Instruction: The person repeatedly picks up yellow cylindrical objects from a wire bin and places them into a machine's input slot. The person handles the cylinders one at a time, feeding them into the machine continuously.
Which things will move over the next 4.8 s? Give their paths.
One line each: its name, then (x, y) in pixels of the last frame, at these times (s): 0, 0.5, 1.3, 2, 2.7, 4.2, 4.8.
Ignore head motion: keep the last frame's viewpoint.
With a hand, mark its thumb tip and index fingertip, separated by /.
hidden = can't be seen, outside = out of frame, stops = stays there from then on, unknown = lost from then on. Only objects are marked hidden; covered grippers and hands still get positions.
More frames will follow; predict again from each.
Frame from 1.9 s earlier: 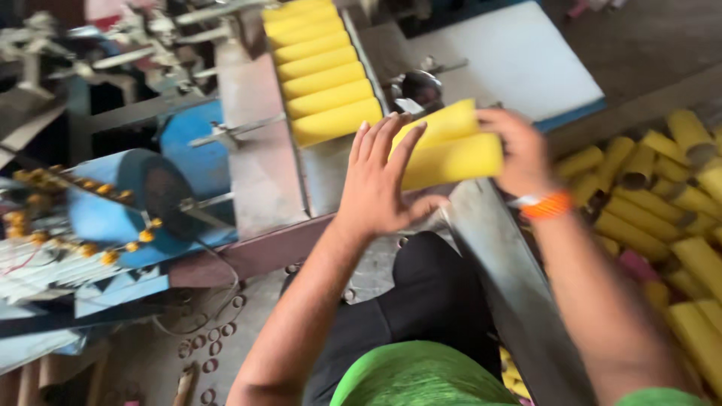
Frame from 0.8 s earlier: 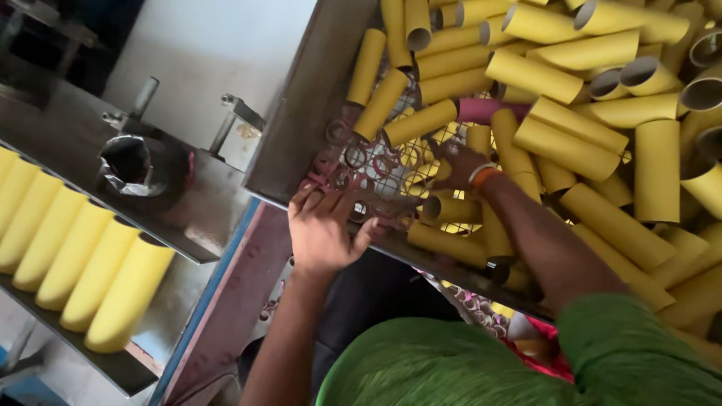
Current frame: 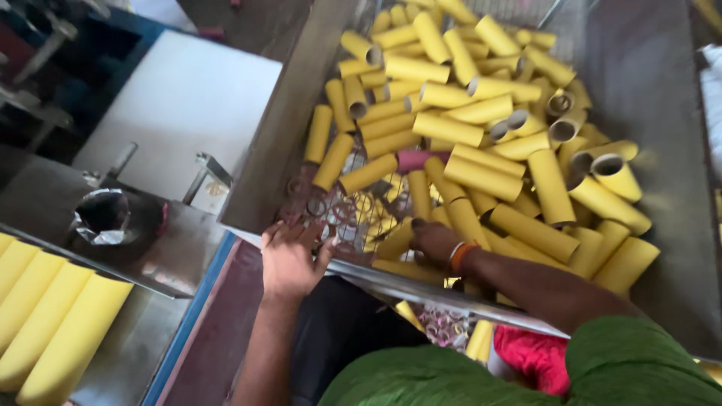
pair of yellow cardboard tubes: (402, 253) (230, 220) (106, 334) (89, 343) (54, 342) outside outside
yellow cardboard tube: hidden hidden hidden (381, 183) (333, 127) (48, 380) (65, 349)
yellow cardboard tube: hidden hidden hidden hidden (365, 153) (48, 200) (117, 350)
left hand: (334, 241)/(321, 223) (248, 313)/(159, 278) (139, 364)/(53, 348) (112, 369)/(39, 367) (102, 380)/(36, 383) (109, 372)/(16, 371) (143, 361)/(72, 353)
right hand: (418, 244)/(415, 239) (269, 186)/(244, 161) (351, 172)/(346, 137) (363, 215)/(358, 205) (375, 108)/(368, 93) (8, 161)/outside (133, 290)/(109, 279)

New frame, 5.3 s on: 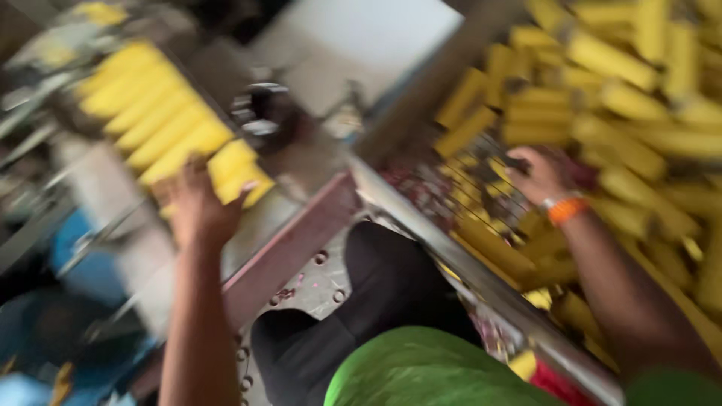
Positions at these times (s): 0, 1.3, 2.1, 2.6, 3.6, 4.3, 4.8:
yellow cardboard tube: (209, 171) (183, 153) (183, 153) hidden hidden hidden hidden
yellow cardboard tube: (231, 192) (198, 177) (198, 177) hidden hidden hidden hidden
pair of yellow cardboard tubes: hidden (509, 190) (246, 193) (204, 173) stops
yellow cardboard tube: hidden hidden hidden hidden (559, 188) (264, 173) (213, 199)
yellow cardboard tube: hidden hidden hidden hidden hidden (316, 146) (289, 186)
left hand: (255, 184)/(199, 153) (334, 267)/(309, 237) (266, 234)/(217, 188) (316, 228)/(283, 186) (358, 262)/(337, 222) (273, 215)/(232, 167) (262, 220)/(225, 182)
right hand: (511, 171)/(513, 157) (524, 173)/(518, 170) (377, 133)/(380, 127) (573, 202)/(587, 186) (540, 214)/(576, 189) (289, 194)/(284, 156) (281, 201)/(283, 167)

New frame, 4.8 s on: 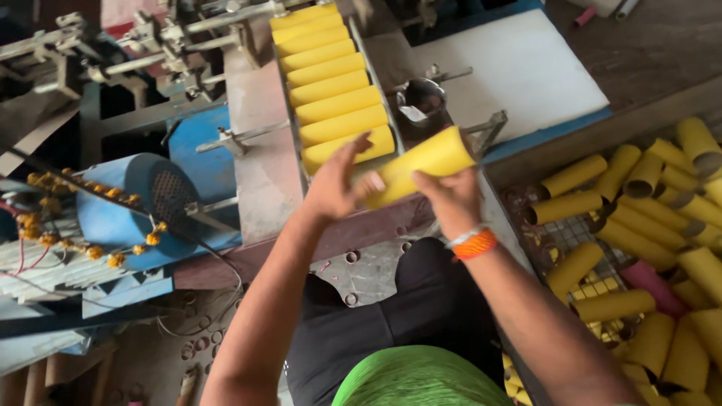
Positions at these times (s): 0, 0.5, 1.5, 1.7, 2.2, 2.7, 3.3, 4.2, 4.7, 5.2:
yellow cardboard tube: (347, 149) (343, 143) (320, 116) (320, 116) (320, 116) (320, 116) (320, 116) hidden hidden hidden
yellow cardboard tube: (415, 168) (353, 172) (327, 138) (327, 138) (327, 138) (327, 138) (327, 138) hidden hidden hidden
pair of yellow cardboard tubes: hidden hidden (523, 325) (525, 326) (557, 321) (570, 153) (368, 178) (359, 179) stops
left hand: (376, 185)/(364, 140) (345, 199)/(342, 157) (326, 181)/(315, 155) (350, 202)/(346, 166) (431, 364)/(448, 335) (370, 284)/(366, 274) (371, 221)/(359, 153) (358, 218)/(342, 162) stops
right hand: (415, 176)/(428, 149) (613, 213)/(639, 194) (530, 326)/(522, 295) (528, 304)/(516, 281) (536, 292)/(530, 285) (632, 158)/(641, 147) (391, 159)/(394, 144) (373, 164)/(381, 143) stops

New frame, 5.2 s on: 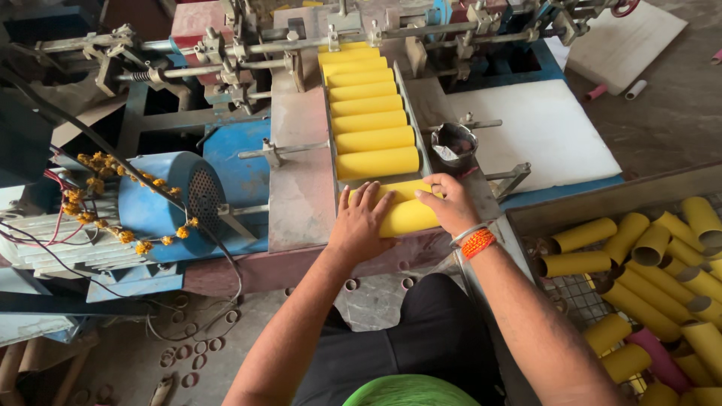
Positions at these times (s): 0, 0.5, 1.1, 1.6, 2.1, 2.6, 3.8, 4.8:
pair of yellow cardboard tubes: (399, 206) (400, 206) (401, 205) (393, 192) (371, 157) stops
yellow cardboard tube: hidden hidden hidden hidden hidden (495, 299) (511, 215) (374, 160)
yellow cardboard tube: hidden hidden hidden hidden hidden hidden (536, 267) (480, 108)
left hand: (396, 244)/(393, 190) (397, 244)/(393, 190) (395, 241)/(394, 189) (387, 226)/(393, 180) (454, 249)/(466, 211) (569, 300)/(563, 276) (490, 247)/(496, 192) (391, 196)/(375, 153)
right hand: (419, 194)/(424, 182) (419, 192)/(425, 182) (420, 191)/(428, 178) (426, 195)/(438, 169) (601, 315)/(604, 297) (515, 309)/(530, 305) (605, 218)/(608, 204) (499, 75)/(488, 65)

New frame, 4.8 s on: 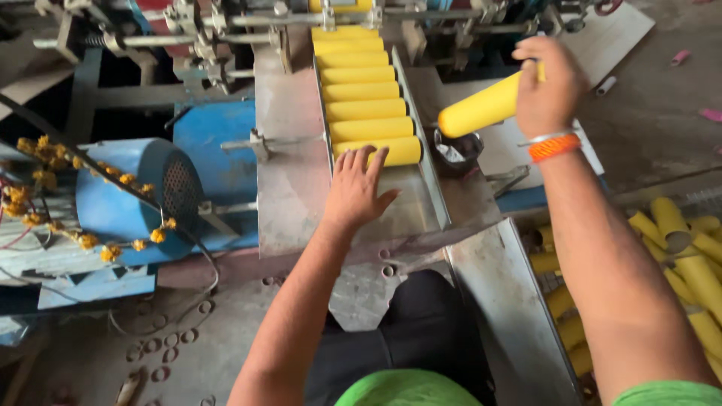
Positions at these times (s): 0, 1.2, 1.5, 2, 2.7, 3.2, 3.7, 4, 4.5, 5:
yellow cardboard tube: (379, 152) (366, 126) (366, 126) (366, 126) (366, 126) hidden hidden hidden hidden hidden
yellow cardboard tube: (491, 104) (371, 148) (371, 148) (371, 148) (371, 148) (371, 148) hidden hidden hidden hidden
pair of yellow cardboard tubes: hidden (546, 312) (539, 314) (515, 273) (461, 183) (376, 178) (364, 144) stops
pair of yellow cardboard tubes: hidden hidden hidden hidden hidden hidden hidden hidden (525, 349) (489, 200)
left hand: (399, 192)/(384, 147) (513, 310)/(523, 272) (472, 316)/(471, 278) (426, 327)/(422, 293) (439, 246)/(449, 187) (363, 212)/(356, 171) (479, 304)/(491, 255) (457, 301)/(463, 260) (427, 307)/(427, 272) (442, 264)/(443, 225)
right hand: (518, 72)/(508, 61) (527, 318)/(529, 301) (535, 328)/(530, 314) (552, 316)/(541, 299) (505, 177)/(513, 159) (569, 229)/(572, 218) (526, 316)/(531, 297) (515, 287)/(518, 273) (578, 316)/(571, 303) (547, 195)/(555, 190)

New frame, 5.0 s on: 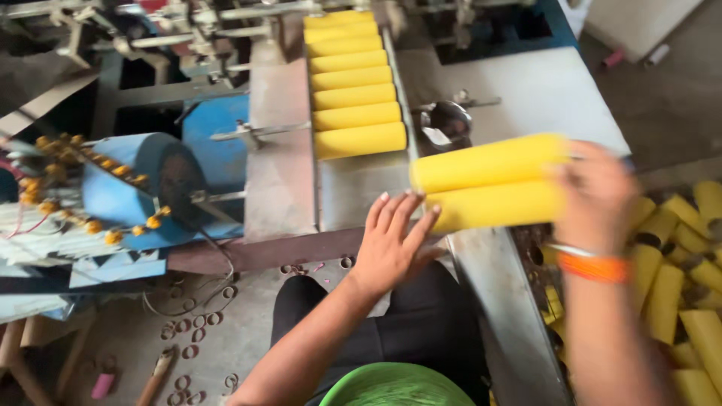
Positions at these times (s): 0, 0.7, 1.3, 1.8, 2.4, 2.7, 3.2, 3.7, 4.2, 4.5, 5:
pair of yellow cardboard tubes: (492, 183) (374, 159) (372, 136) (372, 136) (372, 136) (372, 136) (372, 136) hidden hidden hidden hidden
yellow cardboard tube: hidden hidden hidden hidden (487, 196) (380, 186) (351, 141) stops
yellow cardboard tube: hidden hidden hidden hidden (511, 262) (431, 206) (381, 202) (350, 163) stops
yellow cardboard tube: hidden hidden hidden hidden hidden hidden hidden hidden (538, 331) (615, 303) (447, 204)
yellow cardboard tube: hidden hidden hidden hidden hidden hidden hidden hidden hidden (589, 350) (547, 234)
left hand: (435, 249)/(433, 208) (412, 209)/(407, 168) (521, 316)/(551, 274) (530, 317)/(550, 272) (466, 235)/(473, 169) (367, 203)/(377, 167) (376, 225)/(378, 185) (402, 290)/(406, 261) (391, 298)/(389, 269) (412, 292)/(415, 259) (421, 228)/(431, 178)
right hand: (557, 176)/(566, 170) (591, 253)/(597, 245) (561, 305)/(589, 277) (521, 335)/(510, 298) (546, 233)/(559, 199) (459, 185)/(469, 171) (589, 243)/(597, 236) (565, 306)/(591, 291) (534, 339)/(550, 327) (627, 314)/(618, 316) (611, 174)/(609, 173)

